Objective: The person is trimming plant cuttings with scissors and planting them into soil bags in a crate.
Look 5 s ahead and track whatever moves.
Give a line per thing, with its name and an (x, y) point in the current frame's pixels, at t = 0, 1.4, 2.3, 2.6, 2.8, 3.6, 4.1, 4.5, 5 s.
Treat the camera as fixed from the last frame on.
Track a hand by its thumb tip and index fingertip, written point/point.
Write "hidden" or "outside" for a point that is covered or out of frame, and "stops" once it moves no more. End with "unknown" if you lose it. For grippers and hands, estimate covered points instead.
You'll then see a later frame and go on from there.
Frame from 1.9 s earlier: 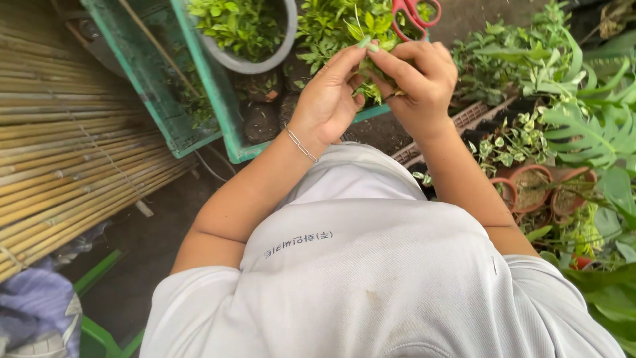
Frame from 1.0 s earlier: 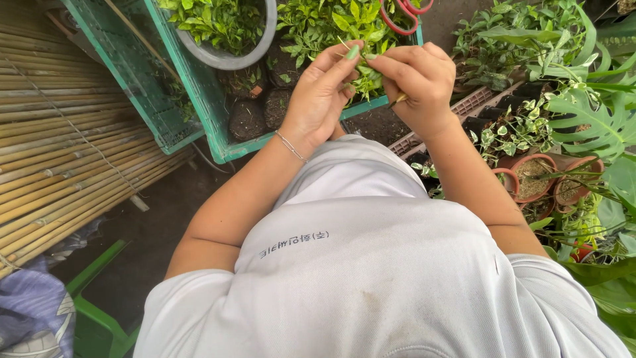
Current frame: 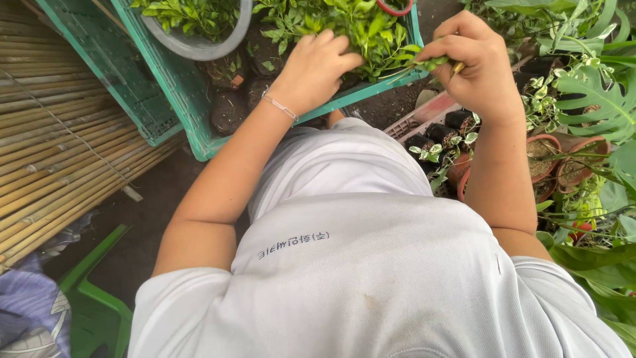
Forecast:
small knife with tan handle: (457, 69) (366, 79) (357, 81) (354, 79) (372, 73) (359, 65) (359, 63) (290, 45) outside
small thin-stemmed cutting: (422, 65) (361, 31) (354, 41) (351, 40) (346, 55) hidden hidden hidden hidden
bunch of leafy cuttings: (191, 14) (191, 14) (191, 14) (191, 14) (191, 14) (191, 14) (191, 25) (149, 64) (139, 93)
left hand: (339, 76)/(359, 65) (358, 44)/(361, 29) (350, 40)/(360, 38) (346, 43)/(359, 36) (332, 56)/(356, 37) (208, 26)/(189, 28) (204, 30)/(197, 26) (149, 28)/(139, 22) (170, 20)/outside
right hand: (437, 66)/(425, 60) (365, 66)/(362, 66) (361, 69)/(363, 71) (363, 70)/(358, 71) (377, 76)/(354, 68) (335, 73)/(324, 54) (330, 67)/(321, 56) (260, 57)/(241, 15) (217, 4)/outside

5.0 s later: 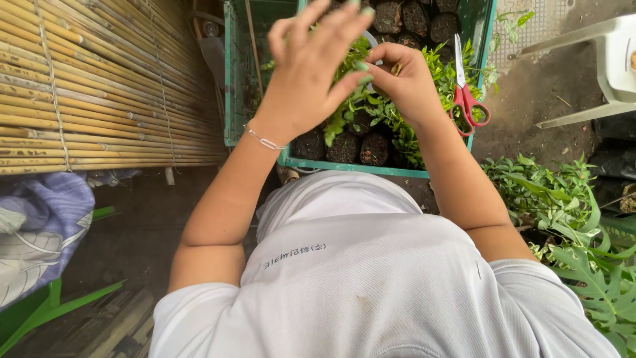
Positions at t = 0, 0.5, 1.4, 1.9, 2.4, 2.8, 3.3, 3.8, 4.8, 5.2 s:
red-handled scissors: (463, 92) (463, 92) (463, 92) (463, 92) (463, 92) (463, 92) (468, 80) (461, 84) (266, 123) (264, 124)
small knife with tan handle: (396, 70) (413, 68) (426, 61) (433, 57) (460, 36) (387, 134) (373, 143) stops
leafy branched cutting: hidden (354, 89) (388, 83) (374, 83) (342, 70) (332, 102) (355, 105) (347, 92) (273, 58) (272, 62)
bunch of leafy cuttings: (343, 85) (339, 63) (329, 49) (338, 52) stops
left hand: (357, 62)/(349, 9) (360, 78)/(366, 42) (341, 43)/(332, 34) (383, 74)/(386, 55) (330, 63)/(349, 65) (335, 110)/(328, 101) (347, 111)/(349, 101) (332, 96)/(337, 96) (272, 79)/(271, 86) (268, 84)/(265, 84)
right hand: (363, 69)/(365, 66) (377, 70)/(378, 58) (398, 61)/(401, 58) (401, 44)/(401, 40) (445, 48)/(450, 29) (387, 138)/(385, 132) (474, 112)/(483, 107) (479, 114)/(487, 104) (361, 122)/(323, 129) (353, 120)/(319, 129)

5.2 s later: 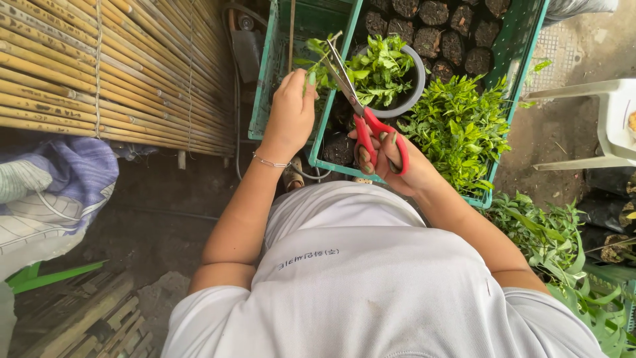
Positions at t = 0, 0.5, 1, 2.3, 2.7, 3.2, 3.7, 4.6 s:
red-handled scissors: (362, 112) (347, 87) (340, 93) (335, 107) (324, 104) (319, 96) (315, 99) (511, 73)
leafy branched cutting: (320, 62) (324, 70) (311, 83) (317, 81) (312, 84) (305, 78) (288, 90) (358, 79)
left hand: (312, 82)/(308, 82) (322, 90)/(318, 92) (298, 89)/(300, 94) (303, 95)/(304, 109) (295, 96)/(304, 105) (297, 94)/(301, 106) (283, 98)/(288, 108) (353, 85)/(349, 79)
right hand: (393, 130)/(353, 134) (368, 99)/(337, 110) (358, 99)/(340, 119) (338, 134)/(335, 123) (341, 126)/(325, 125) (343, 97)/(311, 120) (329, 96)/(314, 122) (507, 86)/(519, 67)

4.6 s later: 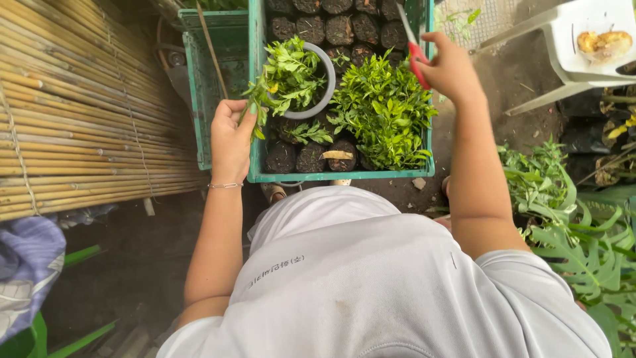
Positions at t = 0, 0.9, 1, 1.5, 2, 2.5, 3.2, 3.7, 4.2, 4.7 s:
red-handled scissors: (413, 48) outside (350, 34) stops
small knife with tan handle: (337, 155) (337, 155) (337, 155) (337, 155) (337, 155) (337, 155) (337, 155) (337, 155) (332, 154) (272, 102)
leafy branched cutting: (257, 101) (231, 106) (237, 88) (227, 79) (217, 80) (211, 71) (334, 94) (300, 82) (306, 95) (249, 88)
left hand: (253, 109)/(249, 104) (226, 117)/(225, 110) (227, 103)/(227, 97) (225, 80)/(222, 73) (211, 95)/(213, 110) (209, 83)/(212, 73) (326, 105)/(330, 100) (301, 82)/(302, 86) (303, 96)/(302, 102) (250, 99)/(253, 108)
right hand: (413, 61)/(419, 40) (298, 17)/(302, 17) (266, 44)/(261, 36) (226, 71)/(229, 67) (257, 24)/(262, 29) (239, 110)/(237, 91) (340, 102)/(343, 95) (375, 140)/(377, 133) (333, 157)/(335, 150) (278, 101)/(270, 102)

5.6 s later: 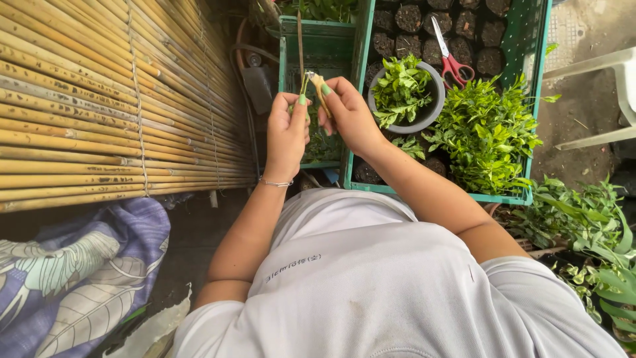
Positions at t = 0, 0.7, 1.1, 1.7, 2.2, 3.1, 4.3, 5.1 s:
small knife with tan handle: (321, 92) (327, 104) (334, 92) (337, 101) (328, 115) (312, 101) (339, 112) (337, 109)
leafy branched cutting: (303, 92) (303, 100) (304, 110) (299, 113) (307, 136) (300, 132) (316, 126) (311, 118)
left hand: (304, 100)/(306, 106) (306, 105)/(306, 105) (309, 112)/(306, 109) (307, 111)/(308, 101) (305, 111)/(314, 111) (294, 109)/(302, 113) (318, 108)/(321, 112) (320, 115)/(319, 114)
right hand: (325, 90)/(319, 93) (334, 98)/(324, 105) (341, 89)/(334, 96) (344, 97)/(337, 103) (335, 114)/(331, 121) (317, 101)/(316, 105) (347, 109)/(343, 114) (345, 104)/(341, 112)

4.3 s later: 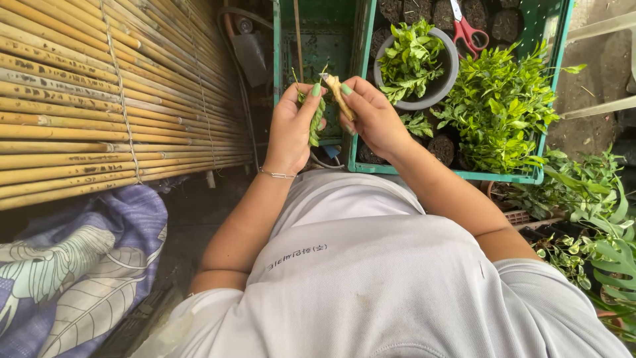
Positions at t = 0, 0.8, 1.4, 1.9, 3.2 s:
small knife with tan handle: (338, 94) (335, 91) (350, 72) (349, 73) (389, 127)
leafy branched cutting: (313, 109) (307, 101) (311, 100) (308, 103) (365, 117)
left hand: (316, 90)/(319, 94) (317, 97)/(316, 96) (320, 101)/(314, 99) (318, 102)/(313, 98) (357, 109)/(356, 106)
right hand: (346, 91)/(342, 96) (344, 86)/(340, 94) (356, 71)/(352, 80) (355, 73)/(352, 80) (365, 121)/(380, 106)

